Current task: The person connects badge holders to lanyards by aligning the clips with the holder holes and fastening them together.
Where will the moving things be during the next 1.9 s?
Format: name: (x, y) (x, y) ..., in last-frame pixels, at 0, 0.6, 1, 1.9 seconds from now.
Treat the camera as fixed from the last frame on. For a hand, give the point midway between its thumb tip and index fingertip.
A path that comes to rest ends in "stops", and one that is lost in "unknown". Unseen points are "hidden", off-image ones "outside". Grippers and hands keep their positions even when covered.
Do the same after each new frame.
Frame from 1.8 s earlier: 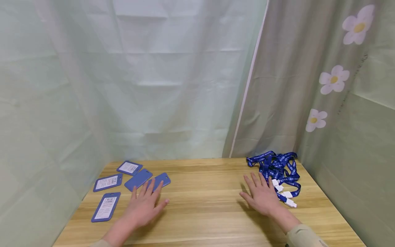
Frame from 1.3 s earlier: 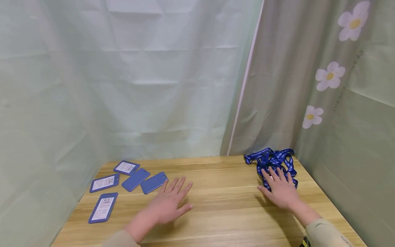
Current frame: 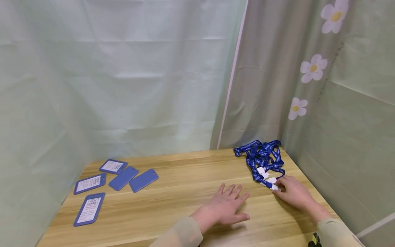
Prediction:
blue lanyard with white clip: (265, 183) (258, 174) (260, 162) (266, 153)
right hand: (268, 190) (262, 168) (258, 149) (264, 123)

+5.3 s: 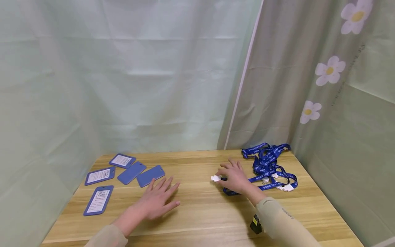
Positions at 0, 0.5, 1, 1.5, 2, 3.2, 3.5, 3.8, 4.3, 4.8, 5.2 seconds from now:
blue badge holder: (151, 176) (151, 176) (151, 175) (153, 175) (169, 181) (177, 184) stops
left hand: (172, 192) (165, 195) (155, 185) (155, 184) (169, 192) (170, 184) (170, 184) (169, 184) (169, 184) (170, 182) (170, 178)

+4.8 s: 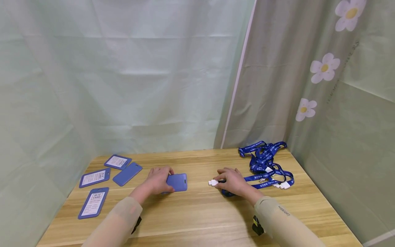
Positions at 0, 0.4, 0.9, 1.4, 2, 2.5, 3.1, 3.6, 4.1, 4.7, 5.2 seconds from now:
blue badge holder: (174, 183) (175, 183) (175, 175) (176, 179) (177, 184) (176, 185) (175, 185) (175, 185) (179, 184) (184, 182) (187, 182)
left hand: (167, 183) (166, 179) (166, 176) (167, 183) (168, 191) (168, 189) (161, 185) (160, 186) (163, 185) (167, 184) (171, 183)

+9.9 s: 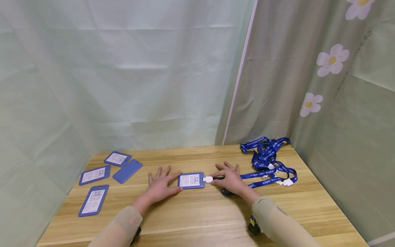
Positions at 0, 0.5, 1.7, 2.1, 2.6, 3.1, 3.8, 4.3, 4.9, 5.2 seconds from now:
blue lanyard with white clip: (246, 176) hidden (246, 176) (246, 176) (245, 176) (245, 177) (246, 177) (246, 176) (225, 174) (231, 177)
blue badge holder: (191, 180) (191, 181) hidden (192, 181) (191, 181) (192, 181) (191, 181) (187, 180) (183, 178) (184, 179)

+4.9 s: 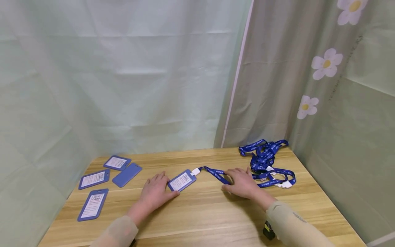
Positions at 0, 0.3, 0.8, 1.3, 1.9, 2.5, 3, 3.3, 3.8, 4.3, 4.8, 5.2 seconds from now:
blue lanyard with white clip: (223, 176) (229, 180) (226, 180) (237, 178) (226, 178) (221, 174) (219, 160) (220, 155) stops
blue badge holder: (182, 181) (182, 182) (184, 181) (191, 179) (195, 178) (196, 176) (200, 170) (201, 167) stops
left hand: (167, 188) (166, 191) (169, 200) (183, 199) (187, 199) (190, 196) (195, 187) (197, 184) (200, 180) (198, 181) (194, 183) (190, 185)
right hand: (217, 180) (222, 182) (222, 196) (210, 190) (223, 193) (219, 183) (221, 167) (222, 163) (214, 159) (214, 162) (214, 169) (217, 176)

